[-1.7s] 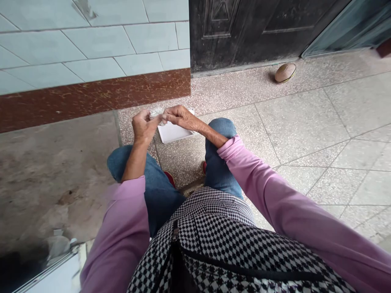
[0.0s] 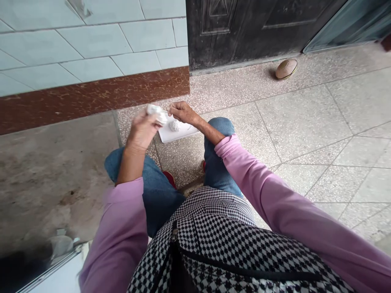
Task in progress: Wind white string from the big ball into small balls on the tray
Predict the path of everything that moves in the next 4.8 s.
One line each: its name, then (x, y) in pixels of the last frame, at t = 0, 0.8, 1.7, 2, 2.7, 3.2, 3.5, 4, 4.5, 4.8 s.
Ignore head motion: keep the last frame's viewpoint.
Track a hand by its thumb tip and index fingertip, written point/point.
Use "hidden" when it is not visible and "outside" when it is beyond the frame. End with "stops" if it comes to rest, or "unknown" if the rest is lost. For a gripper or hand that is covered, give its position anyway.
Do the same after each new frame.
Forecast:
large white string ball: (157, 114) (61, 123) (80, 129) (82, 129) (88, 128) (158, 136) (163, 140) (171, 141) (176, 139) (177, 144)
small white string ball: (174, 125) (174, 125) (174, 125) (174, 125) (181, 133) (177, 132) stops
left hand: (155, 113)/(150, 108) (43, 113)/(55, 121) (64, 124)/(71, 129) unknown
right hand: (153, 105)/(171, 113) (214, 99)/(220, 102) (194, 128)/(195, 133) (210, 103)/(211, 108) (237, 64)/(229, 77) (165, 138)/(165, 143) (169, 159)/(172, 164) (174, 140)/(179, 146) (170, 129)/(181, 137) (170, 139)/(183, 147)

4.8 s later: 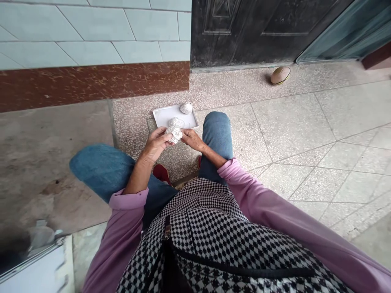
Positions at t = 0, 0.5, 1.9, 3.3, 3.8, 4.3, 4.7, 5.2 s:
large white string ball: (174, 134) (175, 138) (174, 128) (161, 125) (106, 124) (22, 122) (114, 95) (82, 94)
small white string ball: (175, 124) (175, 124) (175, 124) (175, 124) (183, 123) (190, 118) stops
left hand: (174, 135)/(169, 132) (180, 141)/(170, 136) (173, 129)/(170, 127) (161, 127)/(157, 124) unknown
right hand: (168, 129)/(180, 139) (170, 125)/(179, 135) (176, 129)/(181, 137) (171, 130)/(179, 140) (197, 108)/(203, 116) (231, 100)/(227, 105) (147, 104)/(146, 105) (201, 107)/(199, 111)

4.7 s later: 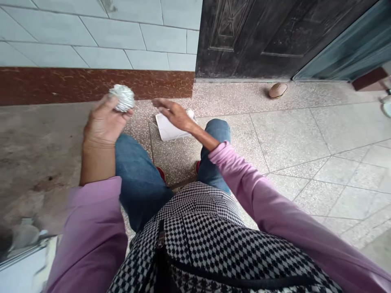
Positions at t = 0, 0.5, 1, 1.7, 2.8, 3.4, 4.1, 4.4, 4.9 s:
large white string ball: (122, 98) (93, 95) (123, 97) (159, 120) (174, 135) (163, 128) (135, 110) (70, 102) (38, 116)
left hand: (122, 97)/(116, 93) (88, 90)/(86, 94) (122, 95)/(117, 96) (166, 121)/(157, 115) (175, 140)/(175, 133) (171, 134)/(165, 126) (141, 114)/(133, 114) (71, 99)/(69, 102) (38, 112)/(45, 116)
right hand: (152, 107)/(151, 109) (203, 114)/(201, 117) (201, 108)/(197, 108) (163, 118)/(172, 128) (168, 119)/(178, 131) (162, 128)/(173, 140) (173, 120)/(182, 132) (198, 118)/(206, 126) (226, 99)/(234, 107)

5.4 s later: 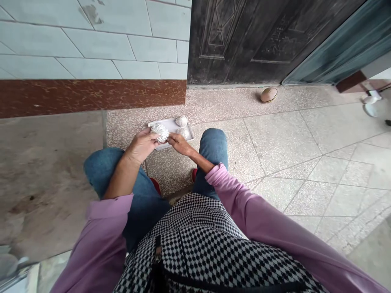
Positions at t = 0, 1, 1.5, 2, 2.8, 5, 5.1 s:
large white string ball: (159, 133) (163, 139) (171, 147) (171, 146) (159, 139) hidden hidden
left hand: (161, 136)/(158, 130) (165, 142)/(162, 135) (174, 149)/(171, 150) (171, 144)/(173, 146) (165, 139)/(157, 135) unknown
right hand: (164, 139)/(164, 140) (161, 141)/(172, 152) (163, 130)/(178, 140) (166, 129)/(178, 142) (154, 152)/(165, 160) (209, 116)/(216, 118) (213, 116)/(221, 118)

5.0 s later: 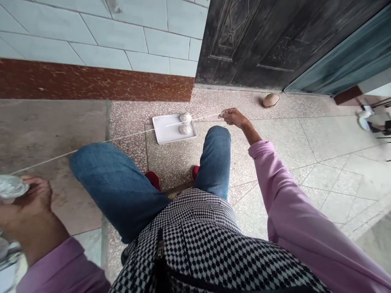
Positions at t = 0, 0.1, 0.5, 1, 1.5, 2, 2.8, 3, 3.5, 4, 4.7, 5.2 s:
large white string ball: hidden hidden hidden (131, 125) (162, 140) (169, 141) (167, 137) (162, 133) (159, 131) (157, 132) (160, 133) (171, 140)
right hand: (214, 115)/(220, 117) (218, 115)/(226, 118) (218, 85)/(220, 91) (212, 96)/(210, 97) (164, 133)/(172, 141) (159, 136)/(170, 148) (160, 137)/(172, 149) (154, 153)/(166, 161) (169, 136)/(176, 146) (207, 121)/(204, 128) (162, 147)/(165, 154) (167, 122)/(179, 137)

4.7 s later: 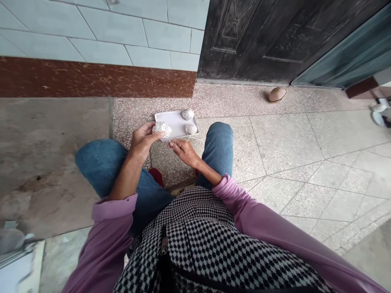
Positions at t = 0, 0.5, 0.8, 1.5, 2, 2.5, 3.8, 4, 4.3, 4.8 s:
large white string ball: (162, 130) (173, 137) (168, 133) (176, 138) (175, 138) (166, 130) (94, 118) (66, 129) (62, 156) (94, 143)
small white string ball: (191, 129) (191, 129) (191, 129) (191, 129) (191, 129) (191, 129) (191, 129) (191, 129) (188, 124) (181, 115)
left hand: (168, 133)/(160, 126) (173, 140)/(169, 133) (169, 136)/(163, 127) (179, 143)/(177, 133) (178, 141)/(172, 132) (171, 133)/(164, 127) (54, 104)/(83, 114) (23, 115)/(66, 124) (31, 146)/(68, 146) (77, 143)/(99, 136)
right hand: (164, 144)/(168, 151) (169, 119)/(181, 134) (164, 133)/(175, 146) (170, 121)/(183, 133) (170, 116)/(182, 131) (161, 141)/(171, 151) (186, 114)/(198, 122) (202, 110)/(210, 113) (219, 81)/(222, 90) outside/(166, 5)

